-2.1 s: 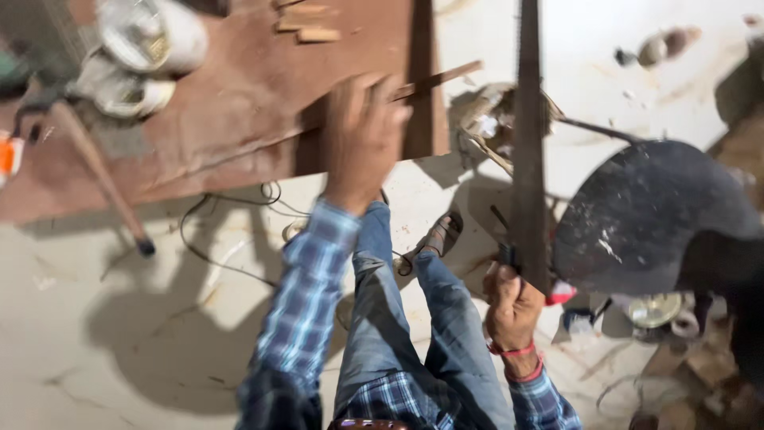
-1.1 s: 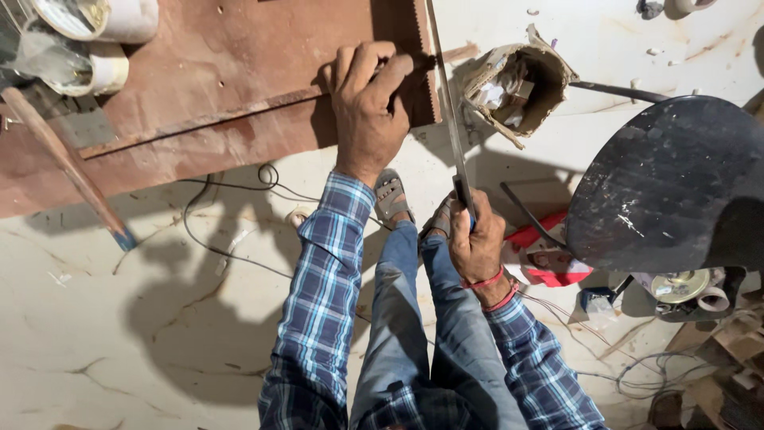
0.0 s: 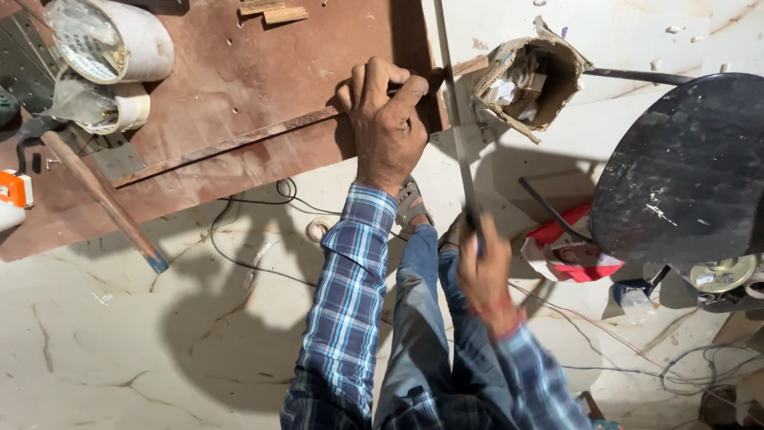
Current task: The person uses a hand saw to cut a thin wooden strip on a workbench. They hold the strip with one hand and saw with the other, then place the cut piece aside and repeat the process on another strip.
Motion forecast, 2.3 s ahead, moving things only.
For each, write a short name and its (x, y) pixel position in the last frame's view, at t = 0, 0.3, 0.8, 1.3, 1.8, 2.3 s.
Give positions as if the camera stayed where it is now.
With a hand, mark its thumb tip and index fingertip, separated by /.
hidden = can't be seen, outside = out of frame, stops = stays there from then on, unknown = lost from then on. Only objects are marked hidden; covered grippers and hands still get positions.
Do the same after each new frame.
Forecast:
hand saw with blue handle: (455, 113) (456, 87) (469, 96) (481, 120) (489, 157) (478, 179)
long thin wooden strip: (298, 122) (305, 126) (312, 128) (316, 137) (318, 150) (309, 163)
left hand: (405, 102)/(422, 94) (417, 106)/(431, 98) (420, 114)/(439, 105) (430, 112)/(449, 108) (431, 118)/(448, 118) (428, 126)/(445, 124)
right hand: (470, 223)/(464, 218) (470, 193)/(467, 189) (481, 201)/(476, 195) (491, 219)/(486, 211) (499, 256)/(495, 241) (492, 290)/(488, 277)

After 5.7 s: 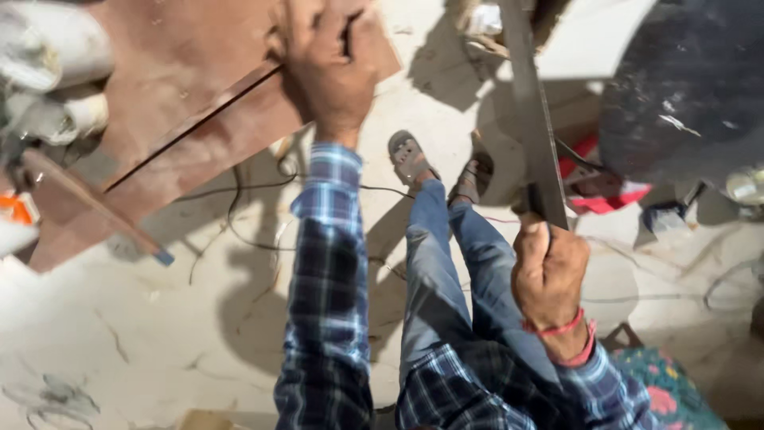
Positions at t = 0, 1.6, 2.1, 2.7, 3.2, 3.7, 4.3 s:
hand saw with blue handle: (531, 107) hidden hidden (623, 92) stops
long thin wooden strip: (245, 90) hidden hidden (266, 61) (58, 142) (67, 146) (48, 157)
short cut piece of wood: hidden (504, 114) (496, 92) (478, 42) outside outside outside
right hand: (538, 230)/(526, 235) (499, 118)/(502, 120) (493, 109)/(497, 109) (494, 67)/(489, 55) outside (366, 46)/(369, 40) (440, 240)/(442, 234)

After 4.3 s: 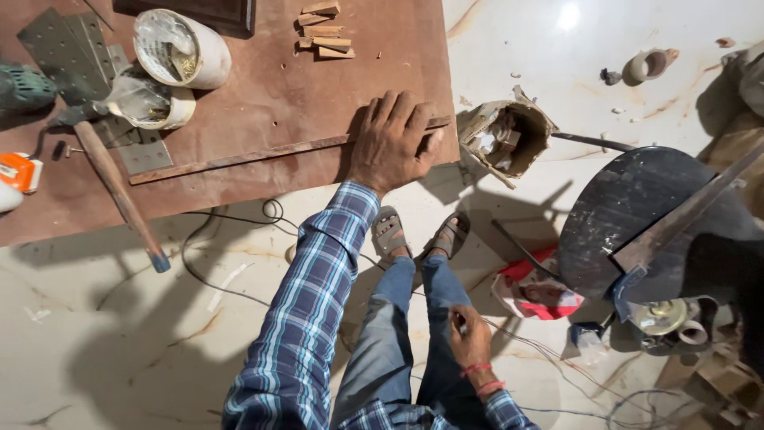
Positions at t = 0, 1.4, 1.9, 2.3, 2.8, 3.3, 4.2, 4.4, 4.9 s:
long thin wooden strip: (292, 148) (342, 130) (342, 130) (342, 130) (342, 130) (440, 115) (485, 232) (496, 216) (487, 194)
bunch of small wooden pieces: (323, 33) (334, 50) (324, 48) (322, 48) (303, 47) stops
left hand: (436, 134)/(425, 113) (315, 36)/(313, 22) (332, 96)/(327, 82) (317, 87)/(296, 46) (356, 83)/(350, 66) (411, 141)/(401, 131) (464, 234)/(453, 223) (457, 236)/(449, 216) (429, 134)/(426, 102)
right hand: (451, 312)/(454, 307) (453, 329)/(456, 324) (452, 324)/(454, 320) (452, 322)/(455, 318) (455, 319)/(459, 315) (457, 321)/(460, 317) (490, 196)/(494, 183) (495, 179)/(498, 173) (599, 250)/(626, 248)

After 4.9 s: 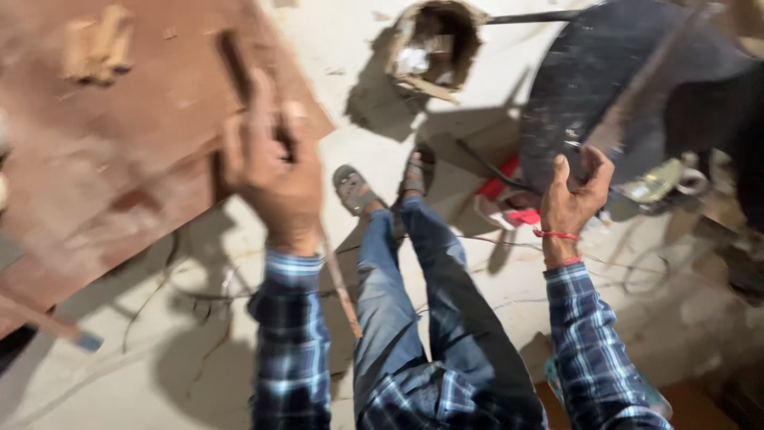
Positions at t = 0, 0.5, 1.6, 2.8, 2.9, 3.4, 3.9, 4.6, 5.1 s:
hand saw with blue handle: (633, 96) (631, 107) (295, 45) (232, 50) (225, 50) (257, 64) (272, 60) (266, 23) (219, 4)
long thin wooden strip: (313, 221) (304, 186) (132, 148) (140, 147) (146, 151) (125, 165) (104, 159) (35, 153) (79, 124)
left hand: (287, 110)/(256, 74) (267, 61)/(236, 23) (257, 30)/(238, 27) (230, 63)/(220, 18) (233, 54)/(227, 20) (233, 46)/(240, 28) (237, 43)/(237, 31) (226, 34)/(232, 22) (231, 45)/(204, 1)
right hand: (558, 155)/(587, 143) (573, 167)/(623, 141) (378, 178)/(371, 171) (340, 178)/(334, 168) (334, 177)/(330, 168) (354, 185)/(351, 208) (359, 182)/(358, 209) (356, 169)/(350, 185) (321, 162)/(319, 147)

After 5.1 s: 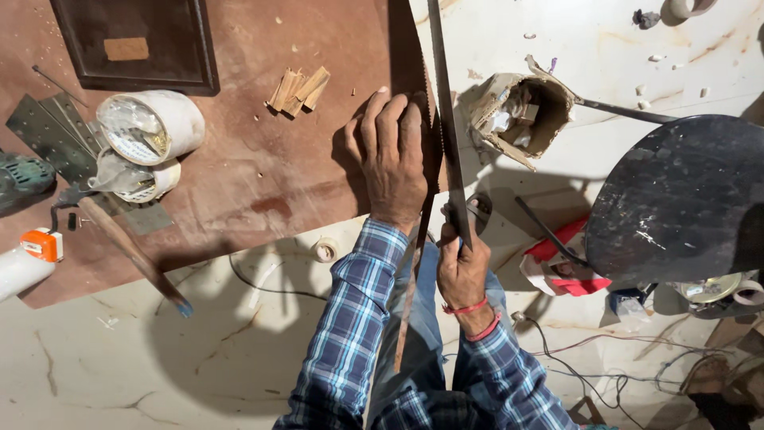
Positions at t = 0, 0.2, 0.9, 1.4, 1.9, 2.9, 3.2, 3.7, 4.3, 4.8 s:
hand saw with blue handle: (448, 125) (448, 133) (483, 146) (452, 149) (454, 152) (456, 156) (454, 138) (461, 168) (459, 154) (457, 149)
left hand: (421, 135)/(414, 103) (430, 144)/(426, 117) (441, 146)/(430, 116) (427, 142)/(400, 105) (416, 148)/(397, 104) (431, 139)/(398, 102) (438, 136)/(400, 98) (435, 134)/(401, 99) (445, 133)/(409, 97) (441, 140)/(411, 104)
right hand: (450, 230)/(446, 213) (446, 228)/(441, 220) (471, 242)/(461, 248) (469, 247)/(465, 244) (471, 246)/(465, 246) (478, 253)/(469, 264) (476, 242)/(470, 247) (480, 258)/(467, 265) (479, 256)/(474, 242) (471, 249)/(465, 242)

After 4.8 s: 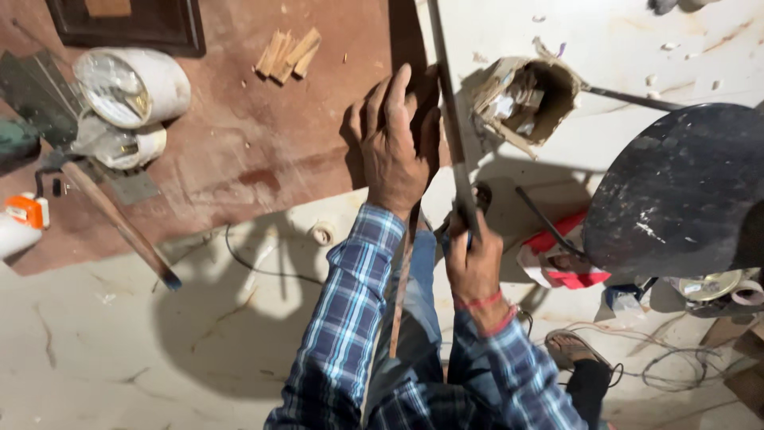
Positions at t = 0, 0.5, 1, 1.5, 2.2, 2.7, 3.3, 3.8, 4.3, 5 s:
hand saw with blue handle: (452, 125) (460, 166) (450, 173) (576, 200) (581, 169) (595, 162) (483, 150) (493, 148) (492, 151) (456, 146)
long thin wooden strip: (413, 221) (415, 240) (522, 140) (522, 140) (491, 85) (558, 33) (446, 229) (399, 260) (346, 228) (335, 171)
left hand: (433, 111)/(400, 69) (428, 131)/(401, 82) (403, 221)/(399, 217) (455, 225)/(453, 224) (476, 92)/(466, 101) (485, 146)/(479, 153) (444, 284)/(445, 276) (407, 255)/(398, 244) (420, 109)/(393, 77) (408, 108)/(396, 98)
right hand: (461, 232)/(457, 225) (468, 263)/(464, 263) (459, 264)/(463, 254) (515, 286)/(511, 285) (522, 246)/(522, 241) (527, 244)/(542, 239) (430, 264)/(460, 245) (431, 272)/(440, 267) (424, 266)/(431, 262) (442, 247)/(451, 239)

